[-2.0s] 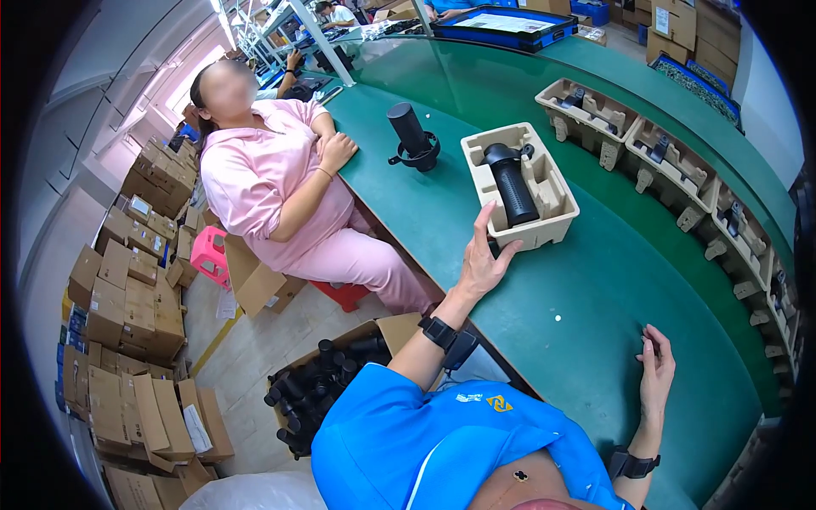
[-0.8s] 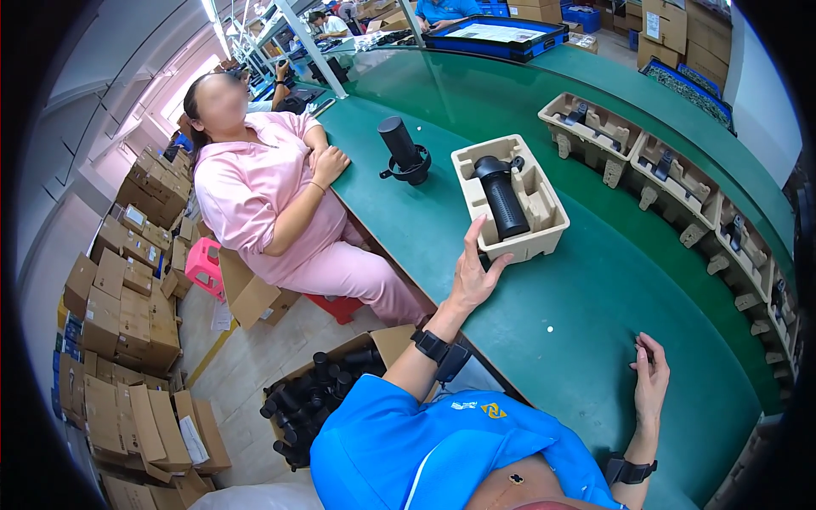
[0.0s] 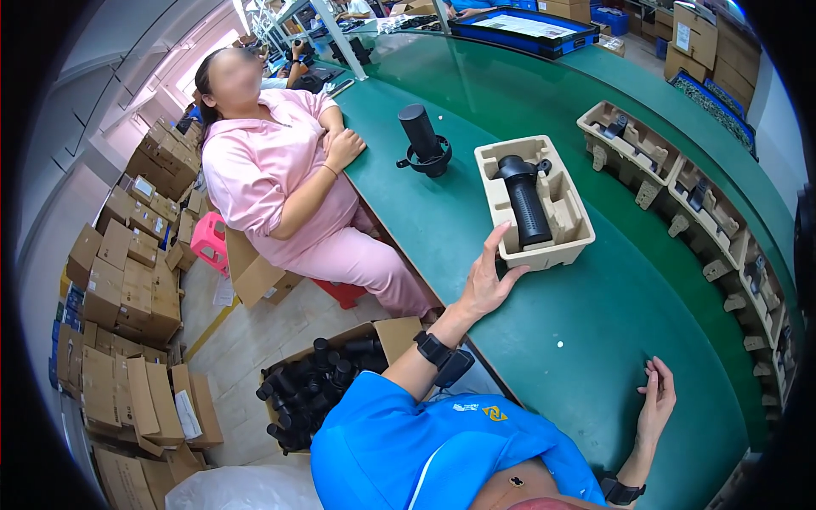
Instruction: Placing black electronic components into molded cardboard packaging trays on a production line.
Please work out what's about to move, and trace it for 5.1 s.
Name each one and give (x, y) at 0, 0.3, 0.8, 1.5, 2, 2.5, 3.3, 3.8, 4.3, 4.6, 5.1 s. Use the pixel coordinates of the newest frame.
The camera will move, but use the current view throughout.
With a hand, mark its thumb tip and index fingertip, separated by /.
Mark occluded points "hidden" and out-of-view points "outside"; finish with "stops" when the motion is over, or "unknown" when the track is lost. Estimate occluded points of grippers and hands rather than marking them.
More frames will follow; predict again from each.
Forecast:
molded cardboard tray with black component: (532, 201) (532, 201) (532, 201) (528, 195) (491, 114) (559, 105) (561, 103) (576, 112) stops
stack of molded cardboard trays: hidden hidden hidden hidden hidden hidden hidden hidden (715, 415) (699, 403) (711, 422)
left hand: (526, 268)/(504, 222) (525, 266)/(505, 220) (524, 261)/(502, 216) (522, 259)/(504, 215) (499, 152)/(490, 122) (574, 138)/(568, 111) (592, 156)/(586, 117) (581, 338)/(603, 333) (576, 235)/(597, 208) (649, 313)/(663, 269) (658, 334)/(682, 279)
right hand: (656, 372)/(655, 357) (654, 369)/(654, 356) (649, 362)/(649, 350) (648, 358)/(648, 345) (644, 352)/(644, 339) (645, 357)/(646, 345) (687, 357)/(693, 342) unknown

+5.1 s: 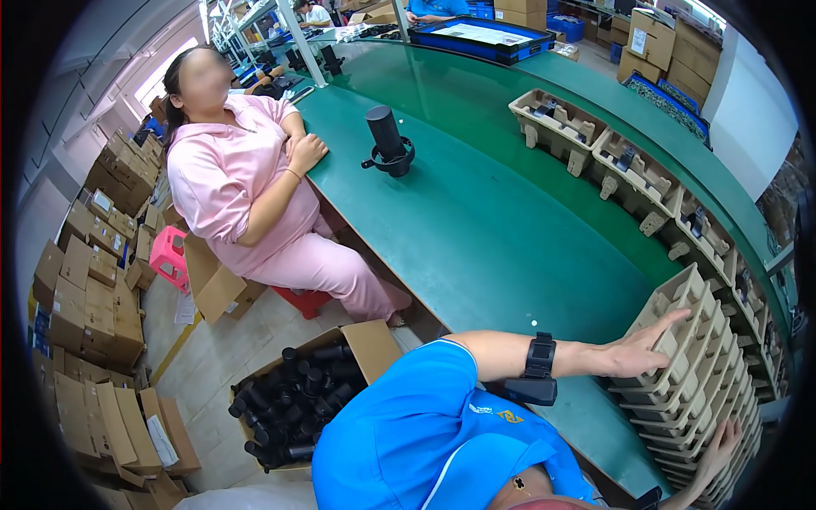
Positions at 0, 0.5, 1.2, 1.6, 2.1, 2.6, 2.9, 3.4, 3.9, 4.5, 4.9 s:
stack of molded cardboard trays: (708, 427) (723, 439) (722, 424) stops
molded cardboard tray: (657, 325) (542, 254) (530, 249) (528, 263) (513, 230) (479, 198) (476, 202) (399, 176) (421, 111) (434, 160) (439, 147)
molded cardboard tray: (673, 342) (570, 276) (559, 271) (555, 286) (545, 259) (509, 223) (518, 230) (462, 187) (502, 180) (536, 208) (581, 213)
molded cardboard tray: (686, 357) (596, 295) (586, 288) (582, 306) (581, 290) (561, 263) (575, 253) (585, 260) (609, 246) (609, 246) (593, 248)
molded cardboard tray: (696, 374) (622, 313) (617, 307) (613, 325) (609, 323) (659, 345) (657, 320) stops
molded cardboard tray: (704, 389) (650, 332) (647, 320) (643, 342) (645, 352) (692, 373) (684, 348) stops
left hand: (664, 361)/(684, 306) (548, 273)/(557, 224) (536, 257)/(539, 222) (538, 259)/(541, 208) (520, 229)/(543, 186) (483, 204)/(495, 160) (475, 213)/(477, 156) (403, 185)/(389, 131) (425, 185)/(423, 148) (438, 167)/(430, 139) (497, 301)/(518, 249)
right hand: (725, 425)/(736, 418) (743, 417)/(757, 410) (660, 337)/(650, 330) (663, 344)/(657, 336) (668, 338)/(661, 333) (721, 390)/(722, 379) (617, 324)/(638, 296) (596, 267)/(598, 261) (512, 247)/(564, 206) (562, 239)/(563, 210) (625, 246)/(599, 226)

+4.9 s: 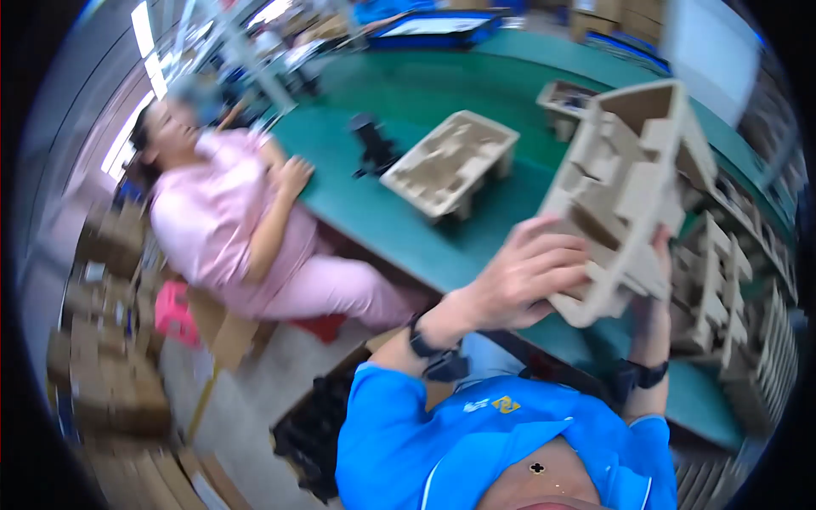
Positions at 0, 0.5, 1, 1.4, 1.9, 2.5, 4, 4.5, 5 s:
molded cardboard tray: (618, 201) (514, 202) (509, 181) stops
molded cardboard tray: (626, 230) (607, 232) (604, 218) (593, 213) (580, 214) stops
molded cardboard tray: (695, 283) (695, 283) (695, 283) (695, 283) (681, 252) (653, 242) stops
molded cardboard tray: (727, 296) (727, 296) (727, 296) (727, 296) (713, 291) (702, 276) stops
black cylindrical component: (372, 145) (372, 145) (372, 145) (372, 145) (372, 145) hidden (351, 120) (420, 135) (444, 153)
left hand: (565, 313)/(581, 258) (496, 257)/(510, 251) (569, 272)/(602, 244) (568, 280)/(603, 258) (680, 326)/(701, 294) (642, 299)/(678, 292) (341, 104)/(313, 90) (435, 102)/(418, 77) (453, 150)/(442, 127)
right hand: (660, 224)/(629, 207) (640, 229)/(649, 217) (635, 240)/(620, 228) (687, 350)/(681, 318) (722, 304)/(715, 293) (716, 324)/(706, 303) (687, 496)/(694, 373) unknown

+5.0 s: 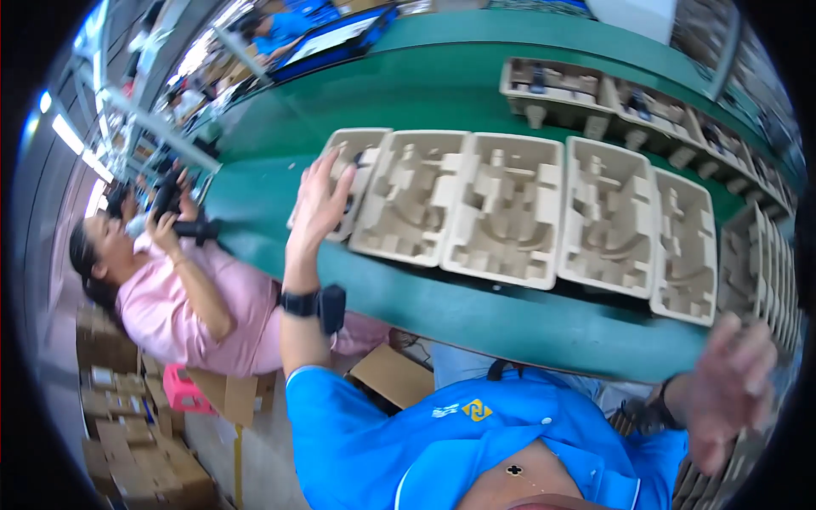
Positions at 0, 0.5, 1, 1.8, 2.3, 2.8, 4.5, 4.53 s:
molded cardboard tray: (351, 178) (327, 185) (397, 103) (469, 87) (521, 88) stops
molded cardboard tray: (608, 217) (608, 217) (608, 217) (608, 217) (608, 217) (611, 218) (598, 201) (598, 201)
molded cardboard tray: (683, 246) (683, 246) (683, 246) (684, 242) (671, 240) (681, 244) (676, 219) (676, 219)
black cylindrical component: (344, 178) (324, 198) (388, 111) (460, 87) (511, 85) stops
left hand: (352, 172)/(337, 148) (308, 225)/(293, 225) (356, 119)/(360, 117) (429, 75)/(420, 72) (453, 132)/(464, 88) (468, 261)/(471, 225) (525, 369)/(524, 364) (533, 372)/(532, 367)

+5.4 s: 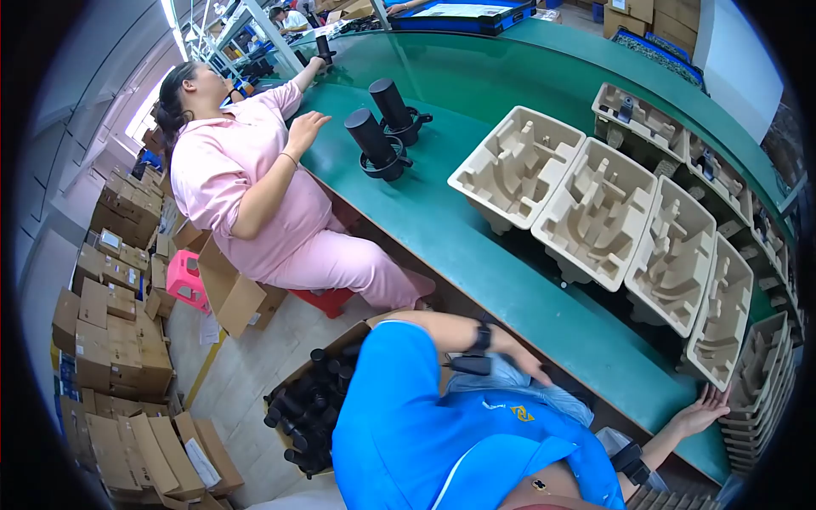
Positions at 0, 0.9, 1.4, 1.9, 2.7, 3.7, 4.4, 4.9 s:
molded cardboard tray: (516, 166) (516, 166) (516, 166) (516, 166) (516, 166) (405, 145) (466, 124) (451, 120)
molded cardboard tray: (595, 213) (595, 213) (595, 213) (595, 213) (595, 213) (589, 160) (572, 160) (579, 153)
black cylindrical component: (375, 144) (424, 108) (601, 196) (601, 210) (586, 233) (576, 165) (559, 162) (566, 152)
black cylindrical component: (395, 112) (395, 112) (395, 112) (417, 78) (507, 158) (405, 156) (460, 131) (447, 123)
left hand: (546, 387)/(559, 375) (442, 80)/(419, 47) (456, 62)/(403, 31) (414, 58)/(381, 48) (449, 179)/(437, 162) (479, 122)/(455, 98) (506, 179)/(508, 138) (505, 160)/(505, 142)

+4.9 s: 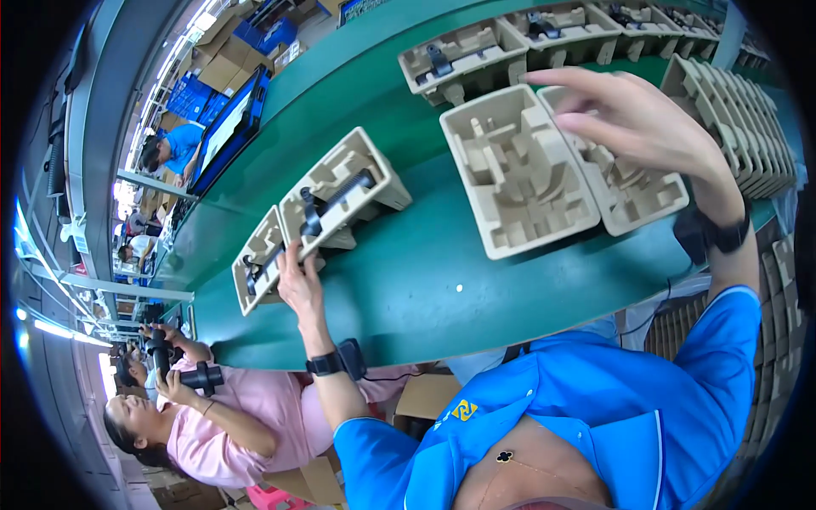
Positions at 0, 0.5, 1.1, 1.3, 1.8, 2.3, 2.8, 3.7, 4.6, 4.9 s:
molded cardboard tray: (261, 260) (267, 209) (271, 221) (372, 145) stops
molded cardboard tray: (339, 194) (342, 171) (503, 104) stops
molded cardboard tray: (518, 170) (518, 170) (488, 274) (470, 298) (464, 337) (464, 337) (464, 337) (464, 337) (380, 364) (363, 361)
molded cardboard tray: (625, 172) (611, 270) (598, 269) (588, 271) (575, 264) (575, 264) (575, 264) (575, 281) (619, 202) (491, 246)
black cylindrical component: (331, 204) (337, 174) (489, 106) stops
black cylindrical component: (261, 265) (266, 213) (264, 225) (362, 148) stops
black cylindrical component: hidden hidden (236, 432) (236, 432) (236, 432) (377, 370) (476, 348) (476, 348) (377, 374) (363, 367)
black cylindrical component: hidden hidden (289, 366) (289, 366) (289, 366) (289, 366) (289, 366) (606, 315) (618, 222) (490, 280)
left hand: (312, 251)/(300, 239) (317, 206)/(305, 195) (326, 231)/(300, 206) (303, 307)/(265, 295) (314, 360)/(296, 400) (349, 345)/(315, 319) (264, 284)/(214, 303) (591, 229)/(554, 180) (431, 373)/(393, 346) (464, 349)/(422, 321)
right hand: (577, 123)/(546, 81) (681, 287)/(671, 250) (656, 305)/(655, 245) (648, 304)/(642, 238) (648, 255)/(630, 199) (681, 218)/(663, 193) (684, 219)/(667, 196) (655, 239)/(638, 208) (689, 238)/(692, 228) (581, 275)/(578, 257)

